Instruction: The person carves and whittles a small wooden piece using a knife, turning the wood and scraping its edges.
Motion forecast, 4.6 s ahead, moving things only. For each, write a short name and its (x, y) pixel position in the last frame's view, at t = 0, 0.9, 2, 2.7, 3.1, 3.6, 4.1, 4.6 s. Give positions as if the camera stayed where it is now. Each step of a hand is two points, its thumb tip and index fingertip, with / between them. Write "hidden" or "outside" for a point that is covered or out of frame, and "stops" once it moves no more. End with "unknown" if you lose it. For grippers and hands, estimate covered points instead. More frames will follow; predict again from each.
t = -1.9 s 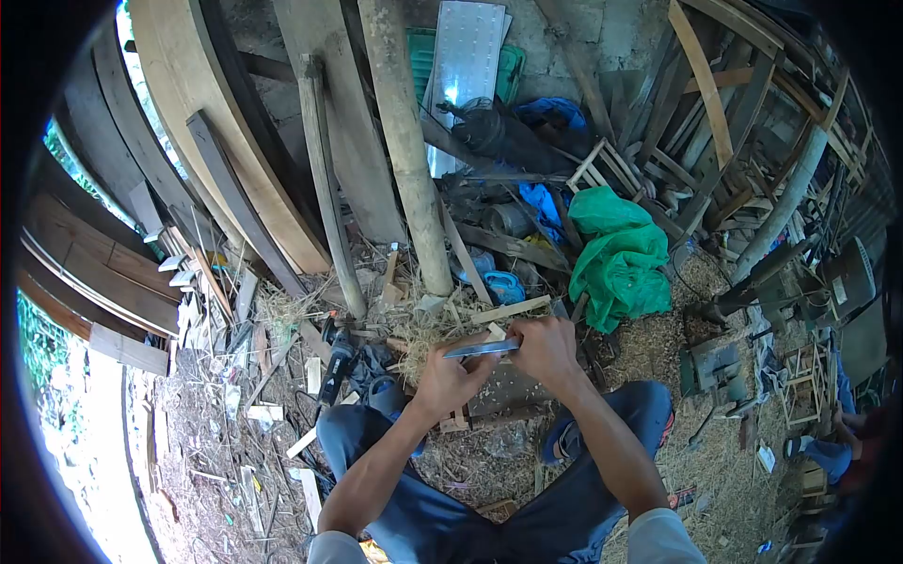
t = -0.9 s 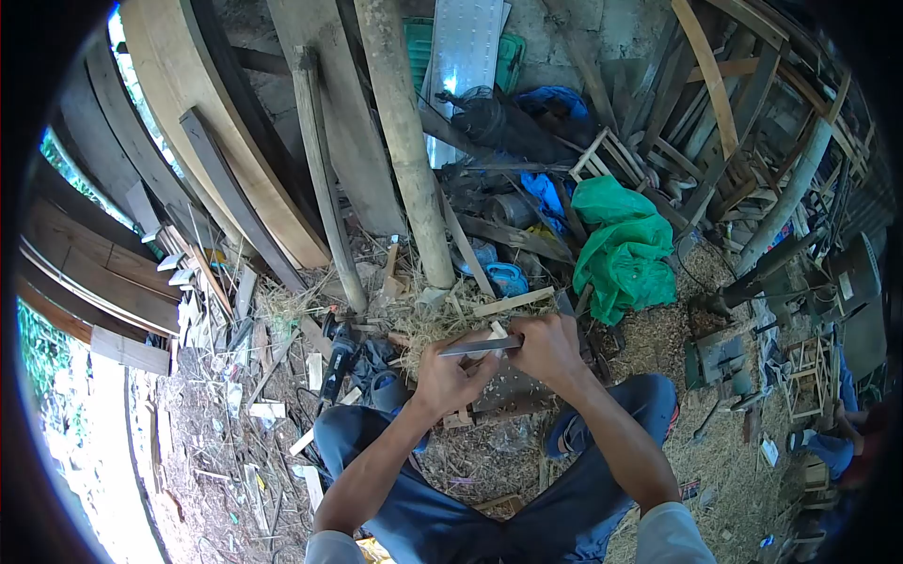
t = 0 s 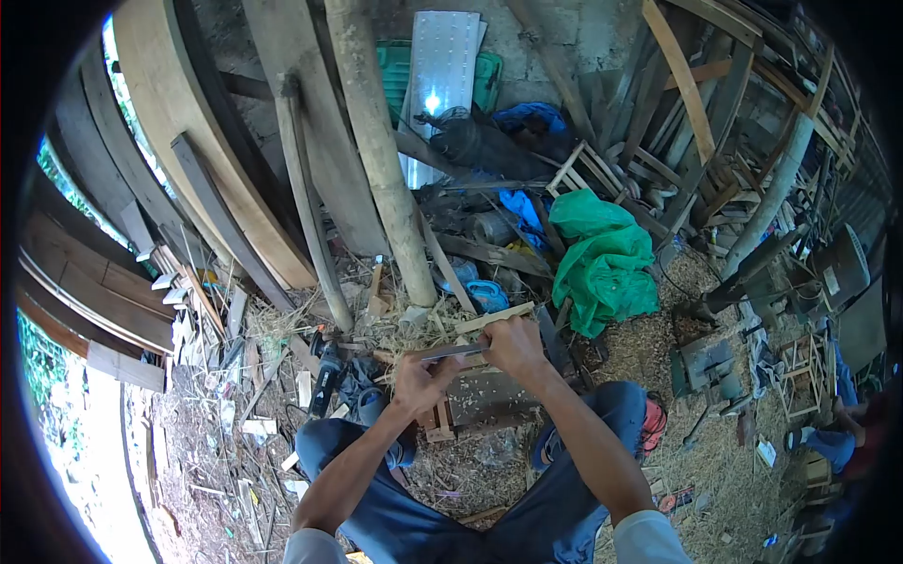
knife with dark handle: (470, 348) (457, 359) (502, 341) (468, 416) (461, 422) (459, 417) (465, 425) (462, 424)
small pale carved wooden piece: (446, 354) (451, 354) (434, 362) (440, 395) stops
left hand: (459, 358)/(460, 350) (459, 363)/(462, 353) (435, 359)/(437, 363) (451, 412)/(445, 405) stops
right hand: (489, 341)/(495, 340) (473, 347)/(482, 346) (499, 342)/(510, 340) (481, 417)/(490, 415) (479, 427)/(483, 420) (477, 418)/(480, 413) stops

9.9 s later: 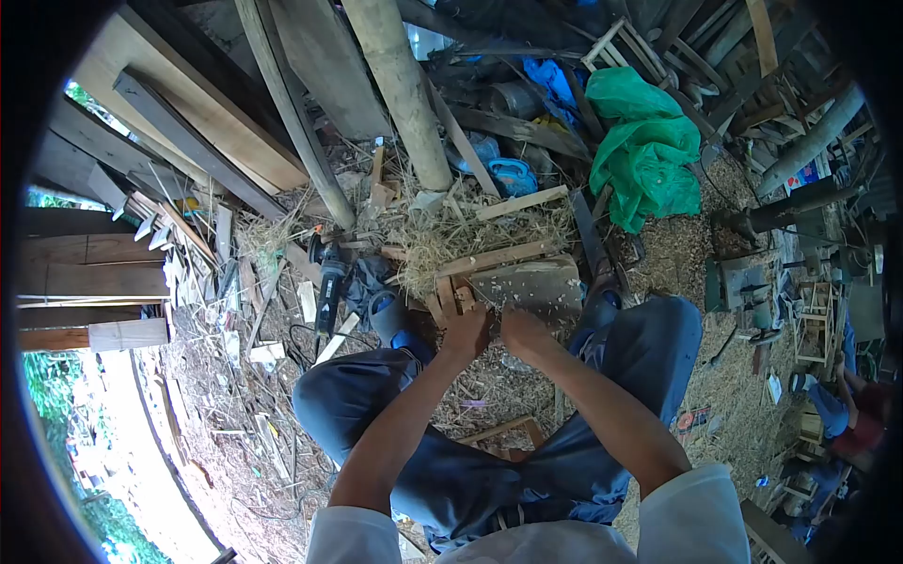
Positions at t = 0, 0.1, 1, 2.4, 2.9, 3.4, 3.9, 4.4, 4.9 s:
knife with dark handle: (495, 331) (494, 332) (491, 324) (505, 243) (546, 193) (577, 240) (511, 277) (505, 270) (566, 201)
small pale carved wooden piece: (466, 300) (466, 301) (467, 300) (476, 276) (490, 280) (497, 298) (483, 270) (493, 266) (483, 272)
left hand: (483, 331)/(480, 315) (480, 330)/(478, 315) (473, 328)/(474, 310) (479, 279)/(477, 272) (473, 279)/(509, 281) (480, 265)/(529, 270) (495, 286)/(487, 255) (501, 289)/(496, 259) (504, 288)/(495, 272)
right hand: (512, 329)/(513, 317) (513, 330)/(513, 317) (505, 326)/(507, 315) (513, 270)/(526, 262) (530, 275)/(519, 250) (542, 256)/(565, 256) (533, 265)/(537, 257) (527, 261)/(533, 248) (581, 205)/(581, 204)

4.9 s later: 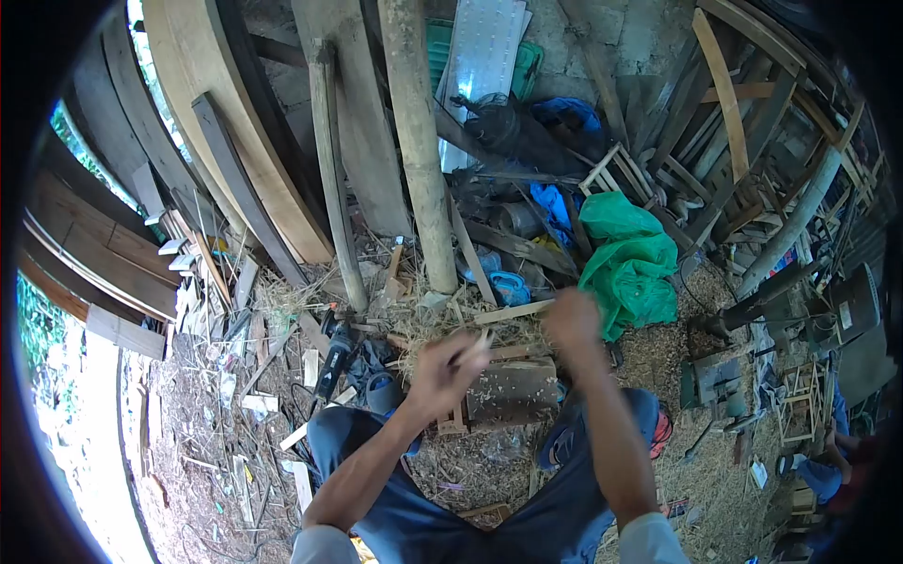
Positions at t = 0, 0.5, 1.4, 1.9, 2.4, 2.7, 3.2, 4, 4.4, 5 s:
knife with dark handle: (545, 307) (493, 339) (520, 309) (486, 348) (493, 350) (509, 317) (502, 352) (535, 298) (534, 299) (501, 326)
left hand: (487, 358)/(483, 349) (487, 351)/(488, 342) (486, 348)/(493, 354) (484, 351)/(485, 337) (475, 354)/(486, 341) (490, 356)/(493, 349) (490, 357)/(492, 348) (450, 312)/(489, 325) (446, 323)/(486, 317) (476, 328)/(502, 321)
right hand: (556, 310)/(556, 310) (513, 339)/(519, 337) (533, 311)/(536, 313) (516, 341)/(518, 338) (516, 342)/(520, 338) (540, 321)/(544, 319) (522, 345)/(529, 344) (518, 319)/(526, 331) (512, 323)/(523, 334) (530, 321)/(532, 319)

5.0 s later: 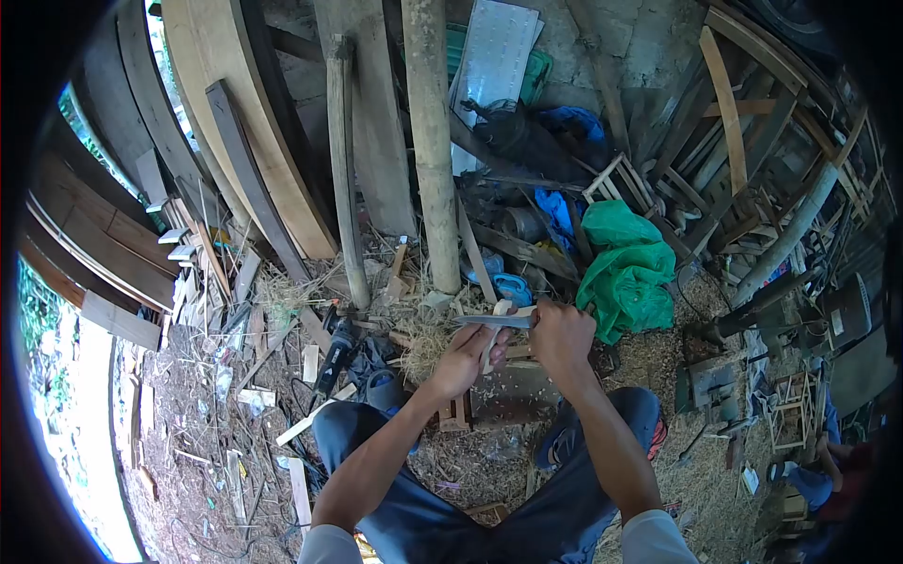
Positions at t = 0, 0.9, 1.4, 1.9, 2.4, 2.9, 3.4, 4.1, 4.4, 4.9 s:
knife with dark handle: (514, 321) (508, 332) (560, 293) (533, 305) (560, 316) (524, 354) (491, 411) (484, 408) (484, 396) (504, 389)
small pale carved wooden piece: (494, 334) (497, 333) (497, 329) (462, 322) (492, 337) (486, 361) (465, 378) (462, 369) (463, 374) (461, 378)
left hand: (493, 322)/(517, 316) (504, 340)/(503, 328) (505, 339)/(504, 329) (468, 313)/(465, 307) (469, 327)/(468, 322) (486, 375)/(483, 371) (474, 389)/(467, 391) (476, 386)/(463, 379) (477, 393)/(471, 380) (478, 399)/(472, 390)
right hand: (541, 317)/(544, 316) (535, 324)/(538, 325) (570, 305)/(571, 307) (513, 332)/(517, 333) (526, 343)/(526, 348) (521, 362)/(528, 361) (510, 416)/(516, 400) (501, 408)/(505, 401) (492, 395)/(498, 385) (509, 385)/(519, 387)

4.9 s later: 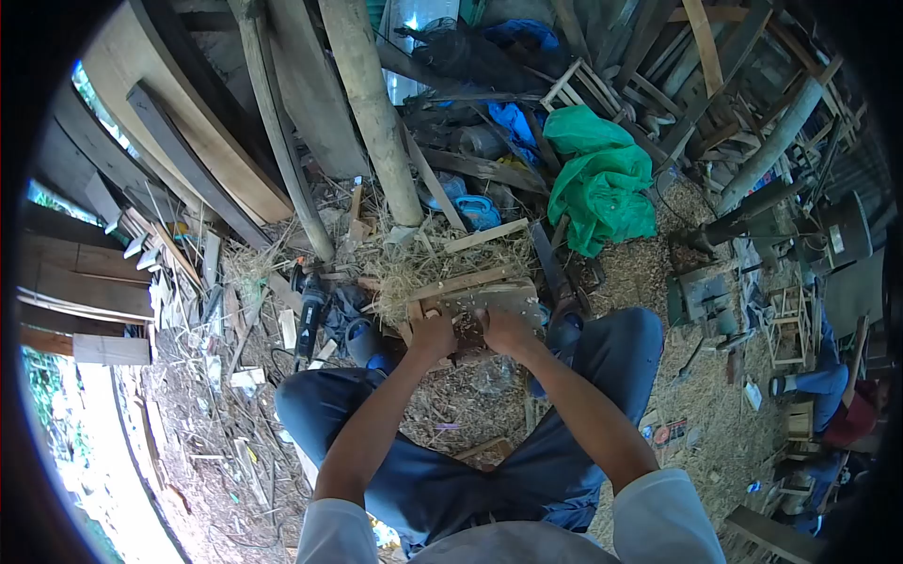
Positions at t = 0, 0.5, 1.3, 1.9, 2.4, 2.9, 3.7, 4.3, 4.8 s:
knife with dark handle: (478, 320) (469, 350) (473, 341) (469, 252) (474, 238) (453, 247) (486, 212) (486, 317) (470, 349)
small pale carved wooden piece: (432, 314) (432, 320) (435, 318) (430, 309) (411, 257) (419, 257) (443, 292) (445, 306) (433, 316)
left hand: (454, 335)/(446, 325) (451, 335)/(447, 332) (457, 335)/(454, 331) (450, 307)/(444, 295) (452, 265)/(430, 259) (441, 273)/(427, 267) (432, 261)/(466, 289) (446, 314)/(442, 298) (451, 338)/(446, 328)
right hand: (482, 315)/(494, 316) (481, 343)/(489, 336) (481, 327)/(488, 335) (471, 285)/(471, 256) (450, 304)/(433, 250) (444, 307)/(429, 264) (466, 264)/(465, 265) (487, 307)/(494, 311) (479, 338)/(485, 333)

